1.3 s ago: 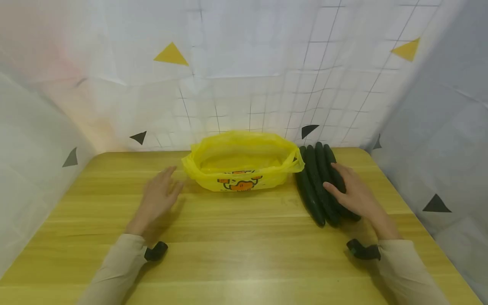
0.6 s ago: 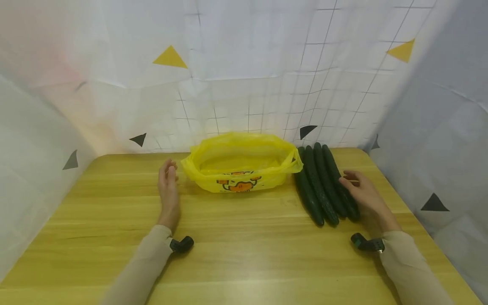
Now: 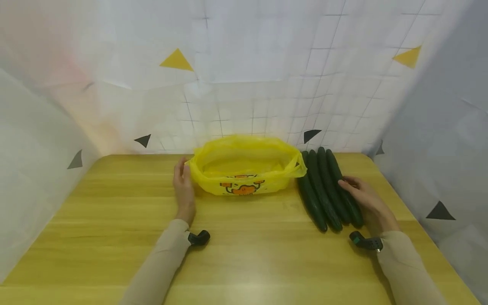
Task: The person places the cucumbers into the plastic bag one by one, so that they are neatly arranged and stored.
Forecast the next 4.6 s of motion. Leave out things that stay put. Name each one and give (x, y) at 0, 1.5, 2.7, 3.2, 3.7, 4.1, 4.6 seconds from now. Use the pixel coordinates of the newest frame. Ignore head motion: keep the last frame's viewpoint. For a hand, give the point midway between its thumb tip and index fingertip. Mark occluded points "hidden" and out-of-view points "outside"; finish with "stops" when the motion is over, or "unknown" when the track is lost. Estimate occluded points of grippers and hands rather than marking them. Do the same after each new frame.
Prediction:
dark green cucumber: (344, 187) (346, 188) (350, 161) (345, 154) (341, 142) (334, 137) (325, 127)
right hand: (347, 178) (350, 177) (362, 158) (355, 154) (348, 146) (341, 140) (333, 130)

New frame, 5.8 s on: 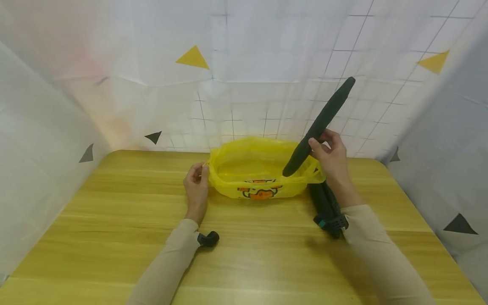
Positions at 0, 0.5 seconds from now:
dark green cucumber: (319, 127) (307, 134)
right hand: (319, 135) (310, 143)

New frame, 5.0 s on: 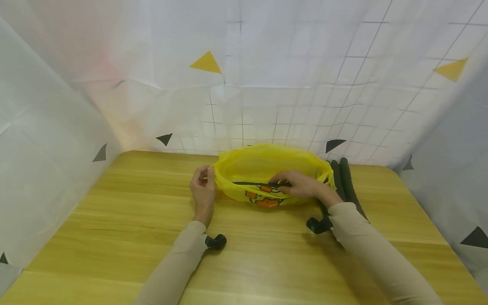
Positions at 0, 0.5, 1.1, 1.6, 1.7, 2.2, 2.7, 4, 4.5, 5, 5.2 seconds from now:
right hand: (278, 187) (277, 188) (276, 190) (278, 190) (279, 189) (288, 186) (298, 186) (332, 183) (349, 181) (356, 184) (358, 185)

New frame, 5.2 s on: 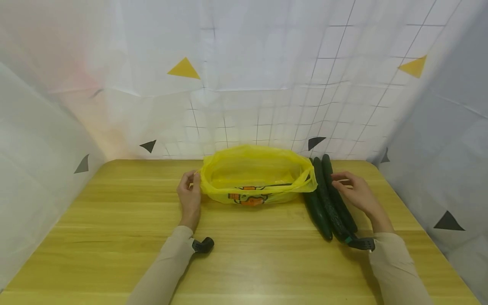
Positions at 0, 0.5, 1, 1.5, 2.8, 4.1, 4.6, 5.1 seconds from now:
dark green cucumber: (336, 195) (336, 195) (336, 195) (337, 195) (339, 187) (346, 164) (349, 153) (349, 138)
right hand: (338, 179) (339, 184) (338, 188) (340, 189) (343, 180) (353, 165) (354, 157) (349, 150)

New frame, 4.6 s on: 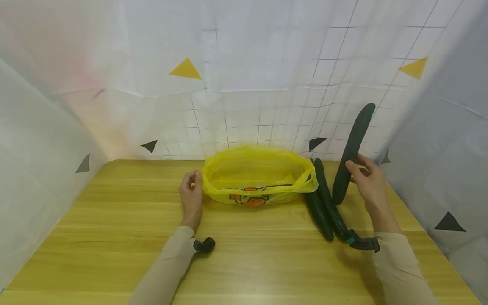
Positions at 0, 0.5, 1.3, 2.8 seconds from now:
dark green cucumber: (351, 153) (350, 138) (341, 128) (301, 136)
right hand: (355, 158) (350, 150) (335, 149) (301, 156)

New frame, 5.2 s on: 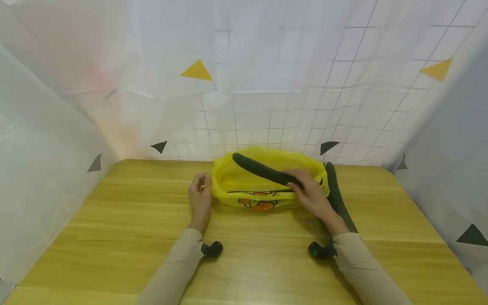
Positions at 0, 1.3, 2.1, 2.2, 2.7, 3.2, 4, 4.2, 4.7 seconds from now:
dark green cucumber: (274, 175) (270, 182) (269, 186) stops
right hand: (290, 179) (284, 182) (282, 183) (282, 183) (280, 182) (281, 182) (282, 184) (282, 184) (288, 182)

